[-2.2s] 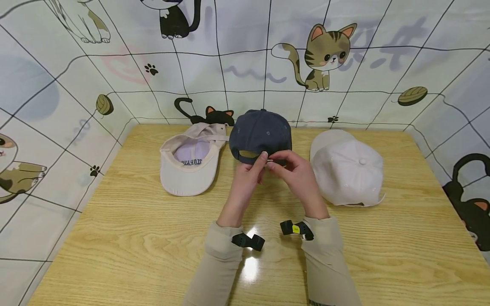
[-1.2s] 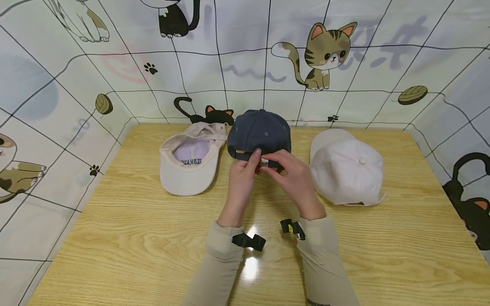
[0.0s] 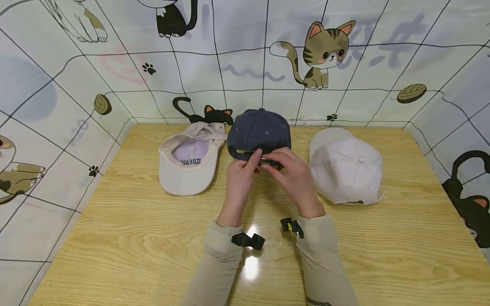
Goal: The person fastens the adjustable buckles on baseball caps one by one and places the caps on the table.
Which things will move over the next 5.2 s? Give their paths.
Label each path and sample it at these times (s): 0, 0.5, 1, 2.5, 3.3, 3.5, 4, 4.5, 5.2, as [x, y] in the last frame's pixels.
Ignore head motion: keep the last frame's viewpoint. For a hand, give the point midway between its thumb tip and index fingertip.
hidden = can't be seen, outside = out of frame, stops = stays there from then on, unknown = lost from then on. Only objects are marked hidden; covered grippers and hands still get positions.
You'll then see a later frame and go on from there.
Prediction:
navy blue baseball cap: [259, 134] [256, 134] [259, 134] [262, 134] [262, 135] [260, 132] [254, 135] [265, 140] [273, 158]
left hand: [264, 161] [264, 160] [266, 158] [267, 160] [269, 156] [259, 151] [237, 145] [233, 140] [251, 154]
right hand: [266, 164] [266, 162] [271, 160] [275, 164] [278, 161] [283, 157] [276, 156] [303, 148] [298, 153]

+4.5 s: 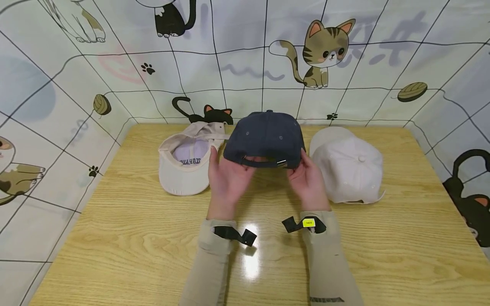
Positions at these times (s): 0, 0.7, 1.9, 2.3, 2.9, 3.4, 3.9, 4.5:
navy blue baseball cap: [265, 139] [268, 161] [267, 161] [273, 160] [254, 159] [247, 156] [239, 156] [225, 157]
pale pink Colorado baseball cap: [189, 157] [189, 157] [189, 157] [189, 157] [189, 157] [189, 157] [184, 155] [163, 161]
left hand: [232, 140] [251, 154] [257, 154] [262, 157] [247, 153] [213, 154] [205, 162] [186, 169]
right hand: [303, 148] [297, 152] [303, 153] [307, 150] [286, 148] [267, 150] [256, 154] [248, 154]

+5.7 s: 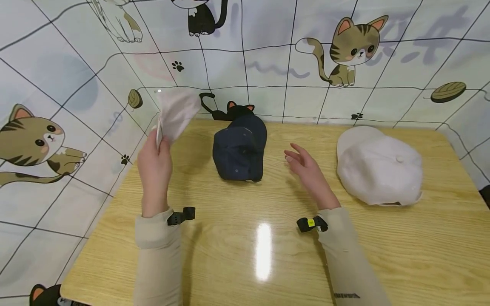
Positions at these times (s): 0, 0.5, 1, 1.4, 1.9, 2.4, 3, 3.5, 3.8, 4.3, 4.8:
pale pink Colorado baseball cap: [176, 115] [256, 116] [296, 147] [289, 165] [298, 179] [301, 185] [320, 165] [317, 157] [313, 159] [306, 164] [300, 148]
left hand: [169, 133] [233, 134] [260, 150] [267, 172] [283, 182] [286, 178] [275, 152] [295, 160] [294, 156] [282, 154] [271, 145]
right hand: [293, 150] [327, 142] [339, 146] [356, 142] [304, 173] [309, 179] [352, 149] [352, 144] [349, 144] [341, 147] [335, 152]

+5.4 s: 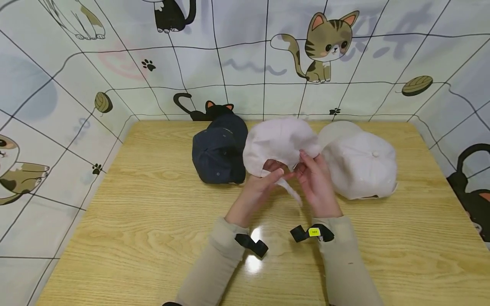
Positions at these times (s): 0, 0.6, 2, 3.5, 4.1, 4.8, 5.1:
pale pink Colorado baseball cap: [280, 147] [271, 146] [270, 142] [273, 144] [269, 141] [267, 144] [267, 145]
left hand: [287, 165] [276, 162] [283, 157] [288, 168] [275, 158] [283, 163] [285, 166]
right hand: [306, 150] [310, 163] [283, 168] [298, 159] [300, 162] [296, 165] [294, 167]

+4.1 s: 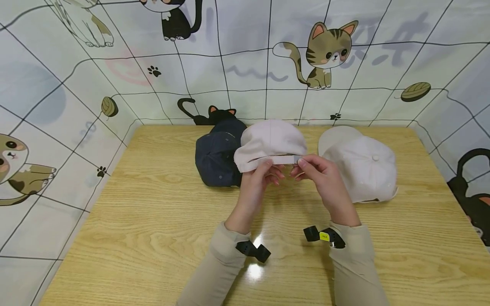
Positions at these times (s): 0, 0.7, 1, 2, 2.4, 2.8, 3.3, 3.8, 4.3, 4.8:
left hand: [277, 160] [285, 165] [287, 169] [289, 170] [288, 168] [288, 167] [288, 168] [286, 167] [283, 163] [282, 160]
right hand: [301, 165] [297, 168] [296, 170] [293, 170] [293, 169] [293, 169] [294, 172] [292, 169] [293, 168] [297, 168]

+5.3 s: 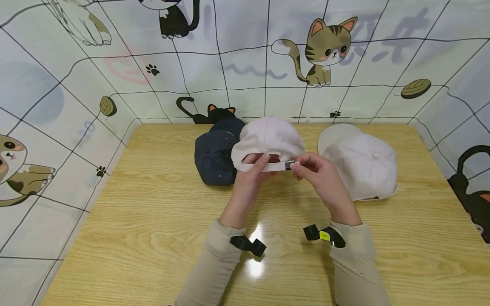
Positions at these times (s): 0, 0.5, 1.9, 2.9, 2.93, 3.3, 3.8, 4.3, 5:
left hand: [274, 154] [263, 160] [291, 172] [291, 173] [291, 173] [287, 173] stops
right hand: [297, 167] [295, 172] [291, 173] [286, 177] [287, 177] [289, 176] [291, 175] [290, 173] [284, 175]

